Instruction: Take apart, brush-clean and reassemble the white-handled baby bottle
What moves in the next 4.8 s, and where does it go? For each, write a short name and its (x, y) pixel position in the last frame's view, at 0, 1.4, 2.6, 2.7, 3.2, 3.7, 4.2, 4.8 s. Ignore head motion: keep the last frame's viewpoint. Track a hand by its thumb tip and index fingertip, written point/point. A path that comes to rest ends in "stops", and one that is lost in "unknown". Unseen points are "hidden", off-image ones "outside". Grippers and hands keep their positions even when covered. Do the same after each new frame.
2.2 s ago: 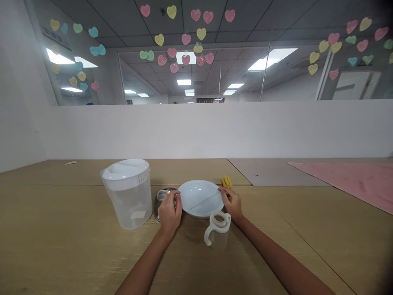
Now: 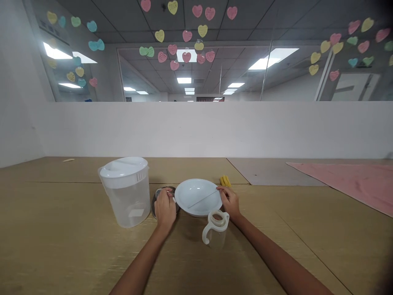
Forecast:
thin wire straw brush: (203, 199) (202, 199) (203, 199) (203, 199) (203, 199) (203, 199) (206, 194) (205, 179)
bottle straw with weighted ball and round disc: hidden hidden hidden hidden (166, 185) (183, 188) (196, 197) (196, 197)
clear bottle cap: (160, 193) (169, 196) hidden hidden hidden (168, 197) stops
left hand: (168, 195)/(172, 192) (171, 192)/(171, 191) (173, 199)/(171, 199) (173, 200)/(170, 203) (171, 193)/(167, 189) (191, 201)/(188, 186) (198, 210)/(200, 197) (198, 210)/(200, 195)
right hand: (222, 190)/(217, 189) (221, 190)/(217, 189) (222, 190)/(217, 189) (222, 190)/(217, 189) (221, 190)/(217, 190) (222, 190)/(217, 189) (218, 179)/(216, 178) (222, 169)/(213, 168)

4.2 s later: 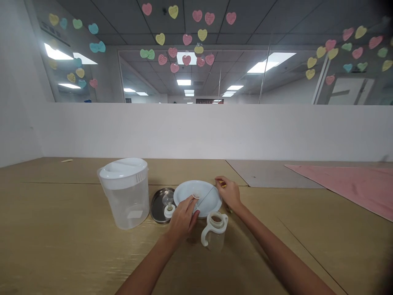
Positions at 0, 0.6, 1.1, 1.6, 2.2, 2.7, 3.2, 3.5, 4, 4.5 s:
thin wire straw brush: (205, 196) (205, 181) (200, 187) (203, 184) (199, 189) (194, 194) (193, 192) hidden hidden hidden
right hand: (217, 181)/(215, 180) (221, 171)/(212, 170) (215, 177)/(203, 179) (219, 174)/(208, 176) (213, 178)/(203, 180) (205, 187)/(196, 190) (206, 187)/(194, 187) (201, 192)/(193, 179) (197, 195)/(188, 190) (191, 196)/(185, 199)

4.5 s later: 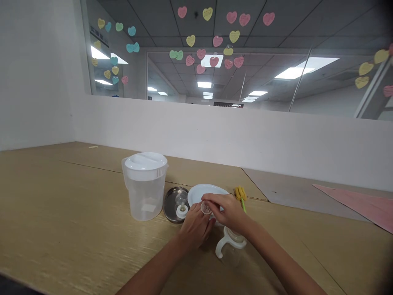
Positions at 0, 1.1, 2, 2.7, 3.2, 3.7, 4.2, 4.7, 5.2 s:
thin wire straw brush: hidden hidden (213, 195) (214, 202) stops
bottle straw with weighted ball and round disc: (206, 208) (206, 210) (211, 213) (212, 214) (212, 221) (214, 201) (217, 190) (217, 191) (214, 196)
left hand: (214, 219)/(217, 210) (213, 219)/(215, 214) (215, 220)/(220, 216) (215, 221)/(216, 222) (214, 224)/(216, 219) (215, 220)/(219, 218) (214, 218)/(216, 208) (226, 244)/(228, 222) (230, 248)/(233, 226)
right hand: (209, 201)/(202, 204) (214, 202)/(203, 202) (226, 191)/(223, 192) (226, 197)/(221, 191) (211, 216)/(204, 218) (213, 198)/(210, 199) (216, 191)/(214, 189) (216, 192)/(214, 191) (218, 200)/(214, 198)

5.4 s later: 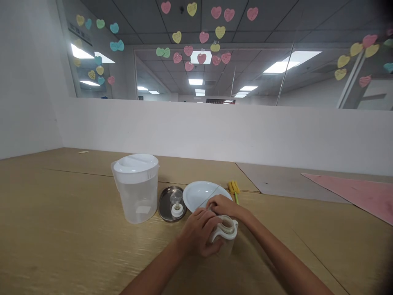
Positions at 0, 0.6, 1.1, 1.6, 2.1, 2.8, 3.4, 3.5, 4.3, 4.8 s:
bottle straw with weighted ball and round disc: (209, 190) (212, 181) (212, 200) (222, 209) (224, 225) stops
white bottle collar with nipple: (177, 210) (177, 210) (177, 210) (179, 205) (180, 202) (190, 194) (210, 203) (210, 203) (209, 200) (213, 197)
left hand: (221, 239)/(222, 223) (216, 236)/(222, 226) (217, 235)/(219, 232) (182, 205)/(187, 200) (178, 208)/(184, 199) (190, 205)/(199, 204) (205, 211)/(205, 209) (205, 210)/(204, 208) (206, 209)/(206, 216) (208, 210)/(207, 222)
right hand: (214, 208)/(208, 210) (215, 189)/(209, 193) (219, 206)/(213, 211) (227, 218)/(219, 212) (228, 218)/(212, 205) (219, 205)/(208, 195) (210, 214)/(202, 201) (209, 214)/(203, 202) (202, 205)/(206, 205) (204, 202)/(208, 200)

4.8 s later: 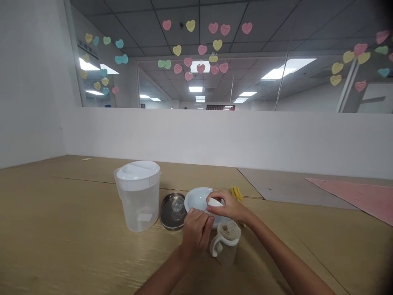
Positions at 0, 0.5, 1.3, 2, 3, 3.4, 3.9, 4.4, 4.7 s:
white bottle collar with nipple: (214, 204) (216, 205) (229, 220) (232, 224) (227, 229) (228, 228) (229, 228) (229, 228) (227, 226)
left hand: (210, 218)/(209, 231) (210, 216)/(211, 225) (228, 242)/(222, 222) (228, 244)/(222, 223) (229, 246)/(220, 219) (228, 245)/(218, 223) (227, 245)/(217, 221) (227, 245)/(216, 225) (228, 247)/(215, 224)
right hand: (206, 210)/(209, 208) (211, 211)/(212, 203) (226, 222)/(219, 217) (235, 226)/(226, 218) (231, 229)/(223, 220) (226, 229)/(228, 216) (223, 226)/(231, 215) (224, 226)/(228, 217) (226, 236)/(219, 221)

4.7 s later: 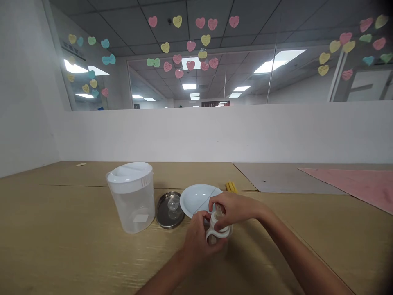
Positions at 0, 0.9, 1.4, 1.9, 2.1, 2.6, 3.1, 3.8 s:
clear baby bottle with white handles: (219, 236) (223, 238) (224, 228) (222, 226) (222, 232) (222, 230) (221, 230) (224, 230)
white bottle collar with nipple: (218, 220) (223, 226) (225, 214) (223, 213) (223, 221) stops
left hand: (222, 240)/(210, 219) (226, 241)/(213, 215) (228, 241)/(213, 214) (226, 238)/(212, 212) (226, 238)/(213, 212) (226, 239)/(214, 214) (223, 239)/(213, 216) (226, 239)/(218, 216)
right hand: (218, 229)/(213, 216) (210, 216)/(205, 212) (215, 226)/(208, 214) (215, 218)/(215, 214) (228, 217)/(224, 216) (232, 222)/(230, 226) (224, 243)/(219, 245) (224, 227)/(225, 209)

